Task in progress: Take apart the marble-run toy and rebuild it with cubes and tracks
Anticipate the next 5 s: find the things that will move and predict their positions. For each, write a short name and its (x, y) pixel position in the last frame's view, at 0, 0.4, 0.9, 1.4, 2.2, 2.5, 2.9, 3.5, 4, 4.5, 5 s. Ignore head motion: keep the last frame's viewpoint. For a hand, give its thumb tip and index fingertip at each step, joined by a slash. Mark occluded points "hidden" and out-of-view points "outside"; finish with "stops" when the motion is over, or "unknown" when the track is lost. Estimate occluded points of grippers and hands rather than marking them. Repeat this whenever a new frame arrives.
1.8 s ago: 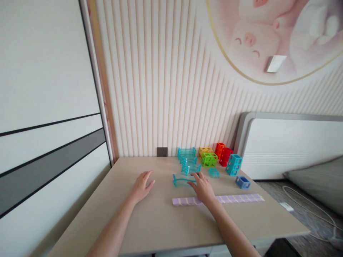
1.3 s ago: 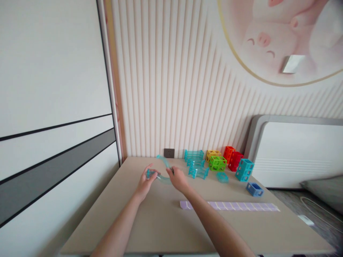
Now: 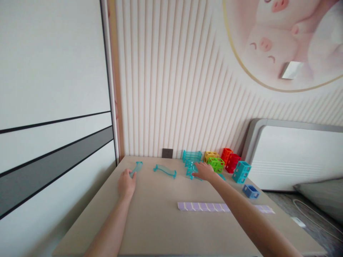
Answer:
translucent teal curved track: (194, 173) (193, 174) (182, 190) (171, 192) (170, 192) (162, 186) (157, 183) (154, 180) (152, 181) (155, 177) (155, 177)
translucent teal curved track: (193, 169) (192, 170) (175, 178) (162, 167) (169, 167) stops
translucent teal curved track: (192, 162) (192, 162) (192, 162) (192, 162) (195, 162) (191, 164) (189, 167) (164, 165) (157, 165) stops
translucent teal curved track: (195, 165) (195, 165) (195, 165) (195, 165) (195, 165) (192, 166) (191, 169) (186, 171) stops
left hand: (134, 172)/(132, 172) (134, 173)/(133, 172) (135, 173)/(133, 171) (156, 179)/(159, 175) (165, 192)/(167, 182) (151, 186)/(158, 185) (145, 181)/(150, 181) (143, 180)/(148, 178) (148, 178)/(148, 180) stops
right hand: (193, 174)/(195, 167) (194, 181)/(193, 170) (179, 184)/(177, 175) (163, 169)/(165, 166) (179, 157)/(180, 157) (194, 167)/(194, 162) (192, 171)/(193, 166) (164, 166)/(165, 163) (161, 163)/(162, 159) (191, 157)/(192, 152) unknown

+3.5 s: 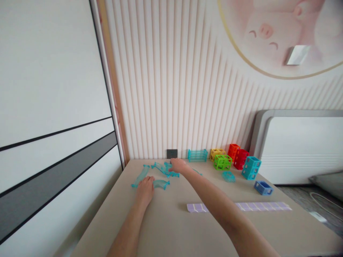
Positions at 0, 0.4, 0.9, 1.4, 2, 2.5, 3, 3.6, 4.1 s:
translucent teal straight track: (198, 154) (198, 154) (195, 154) (193, 155) (192, 157) (175, 157) (154, 163) (127, 165) (131, 176)
translucent teal straight track: (198, 157) (198, 157) (196, 157) (194, 158) (192, 160) (176, 160) (157, 165) (179, 165) (175, 169)
left hand: (150, 183)/(154, 181) (154, 180)/(155, 182) (156, 180)/(156, 183) (157, 181)/(156, 183) (157, 181)/(156, 183) (156, 183)/(156, 182) (158, 174)/(152, 164) (132, 169)/(127, 158) (134, 172)/(132, 170)
right hand: (170, 168)/(171, 164) (166, 164)/(167, 160) (196, 155)/(197, 151) unknown

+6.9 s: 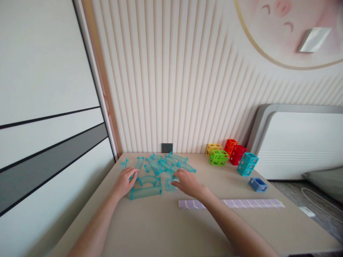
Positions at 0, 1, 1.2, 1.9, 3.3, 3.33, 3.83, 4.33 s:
green cube: (214, 154) (212, 156) (209, 158) (175, 160) (162, 165) (161, 165) (148, 151) hidden
green cube: (215, 159) (210, 163) (208, 165) (175, 173) (168, 183) (167, 182) hidden hidden
green cube: (222, 154) hidden hidden (183, 159) (179, 162) (178, 161) (171, 150) (170, 154)
green cube: (224, 159) hidden hidden (185, 172) (177, 178) (177, 177) (177, 160) hidden
left hand: (137, 172)/(140, 172) (139, 171)/(142, 171) (142, 171)/(145, 171) (171, 164)/(180, 168) (166, 168)/(164, 163) (163, 165)/(162, 162) (146, 154)/(148, 148) unknown
right hand: (173, 182)/(175, 179) (210, 156)/(213, 152) (208, 157)/(211, 153) (180, 174)/(184, 163) (181, 163)/(179, 161) (181, 161)/(179, 159) (171, 151)/(173, 148) (170, 150)/(171, 146)

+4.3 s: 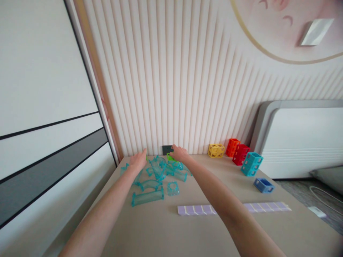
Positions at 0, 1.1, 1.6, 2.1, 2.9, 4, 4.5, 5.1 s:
green cube: (171, 157) (172, 160) (161, 155) stops
green cube: hidden (175, 151) (176, 154) (171, 163) stops
turquoise cube: (255, 158) (255, 158) (255, 158) (255, 158) (235, 151) (115, 204) (119, 207) (119, 207)
turquoise cube: (252, 165) (252, 165) (252, 165) (252, 165) (232, 154) (179, 182) (158, 204) (136, 159)
turquoise cube: (249, 171) (249, 171) (249, 171) (249, 171) (229, 156) (184, 172) (158, 219) (185, 160)
right hand: (171, 153)/(172, 149) (177, 142)/(176, 148) (175, 144)/(173, 152) (171, 156)/(171, 155) (229, 154)/(240, 146) (185, 176)/(186, 168) (161, 222)/(163, 188) (183, 161)/(184, 159)

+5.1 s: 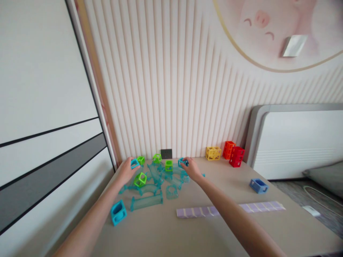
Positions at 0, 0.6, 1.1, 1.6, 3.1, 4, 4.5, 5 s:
turquoise cube: (118, 212) (118, 212) (118, 213) (125, 206) stops
periwinkle blue cube: (259, 186) (259, 186) (239, 175) (153, 166) (154, 171) stops
yellow cube: (210, 151) (210, 151) (210, 151) (210, 151) (197, 151) (166, 174) (165, 174) (166, 179)
yellow cube: (210, 155) (210, 155) (210, 155) (210, 155) (198, 155) (168, 186) (165, 186) (167, 192)
yellow cube: (217, 151) (217, 151) (217, 151) (217, 151) (204, 149) (176, 172) (179, 170) (176, 177)
yellow cube: (217, 155) (217, 155) (217, 155) (217, 155) (205, 153) (178, 184) (182, 183) (178, 190)
left hand: (139, 166)/(136, 161) (137, 167)/(136, 162) (123, 204)/(128, 192) (128, 209)/(133, 196) (174, 184)/(175, 178) (167, 183)/(167, 176) (160, 179)/(163, 172) (168, 185)/(169, 175)
right hand: (181, 164)/(182, 162) (232, 175)/(232, 169) (243, 179)/(231, 174) (154, 169)/(148, 164) (205, 151)/(206, 156) (178, 179)/(180, 173) (186, 173)/(180, 170) (176, 186)/(173, 175)

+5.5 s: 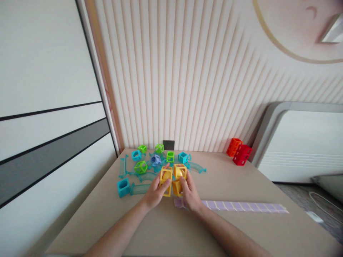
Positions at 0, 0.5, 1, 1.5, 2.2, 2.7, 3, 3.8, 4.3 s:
yellow cube: (167, 174) (155, 168) (147, 165) (146, 165) (153, 160) (172, 144) (173, 145) (175, 150) (175, 150)
yellow cube: (166, 189) (158, 180) (157, 181) (158, 181) (155, 185) (112, 165) (119, 166) (120, 164) (124, 162)
yellow cube: (180, 171) (183, 164) stops
yellow cube: (178, 188) (182, 182) (179, 187) (167, 170) stops
left hand: (170, 178)/(170, 165) (158, 168)/(156, 159) (158, 169)/(159, 169) (159, 170)/(159, 166) (161, 178)/(156, 161) (111, 159)/(112, 155) (120, 161)/(120, 159) (123, 164)/(119, 158) (127, 162)/(124, 157)
right hand: (181, 175)/(178, 167) (178, 167)/(176, 172) (174, 176)/(174, 162) (162, 171)/(161, 165) (155, 161)/(153, 152) (172, 145)/(172, 141) unknown

